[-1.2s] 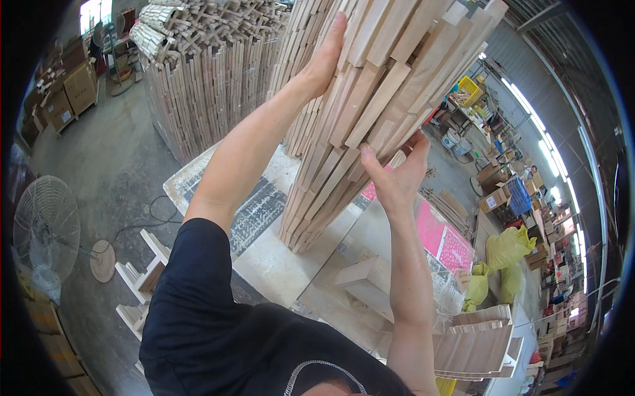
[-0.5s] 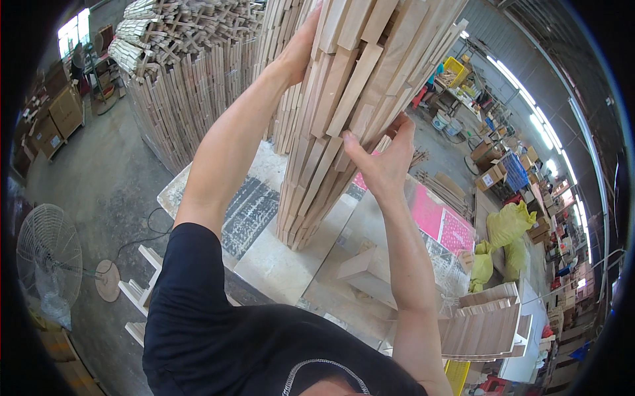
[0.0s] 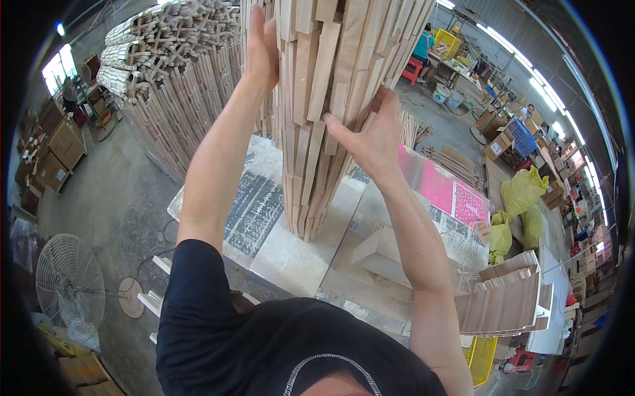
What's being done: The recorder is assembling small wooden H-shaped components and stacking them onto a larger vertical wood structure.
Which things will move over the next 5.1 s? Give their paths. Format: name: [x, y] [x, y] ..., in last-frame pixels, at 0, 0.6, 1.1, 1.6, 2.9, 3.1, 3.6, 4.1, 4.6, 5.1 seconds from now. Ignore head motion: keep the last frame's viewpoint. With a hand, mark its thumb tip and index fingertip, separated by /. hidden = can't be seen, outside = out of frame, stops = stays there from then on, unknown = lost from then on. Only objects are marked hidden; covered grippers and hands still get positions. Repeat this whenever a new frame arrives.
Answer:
tall stack of wooden H-shaped components: [322, 104] [321, 107] [323, 104] [314, 101] [309, 149] [307, 140] [301, 105] [302, 102] [297, 101] [333, 103]
left hand: [256, 11]/[292, 13] [328, 101]/[281, 60] [308, 104]/[279, 65] [283, 105]/[261, 75] [229, 86]/[241, 66] [232, 101]/[247, 79] [238, 110]/[247, 80] [241, 102]/[245, 72] [248, 102]/[253, 71] [247, 101]/[275, 87]
right hand: [331, 121]/[377, 91] [326, 117]/[373, 86] [338, 124]/[379, 88] [366, 106]/[348, 113] [352, 120]/[326, 131] [351, 128]/[327, 143] [361, 141]/[343, 157] [366, 144]/[350, 164] [424, 66]/[414, 52] [413, 87]/[407, 65]

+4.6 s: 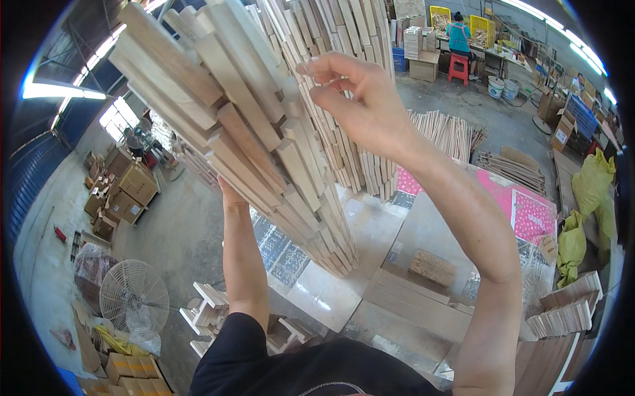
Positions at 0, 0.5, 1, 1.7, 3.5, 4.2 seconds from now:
tall stack of wooden H-shaped components: [270, 153] [273, 157] [275, 155] [275, 153] [273, 164] [268, 168]
left hand: [215, 171]/[229, 136] [220, 168]/[254, 143] [222, 174]/[255, 149] [221, 170]/[245, 143] [233, 155]/[261, 127] [194, 114]/[180, 91]
right hand: [318, 88]/[311, 75] [301, 124]/[297, 99] [296, 119]/[289, 95] [309, 58]/[302, 62] [249, 12]/outside [291, 78]/[303, 75]

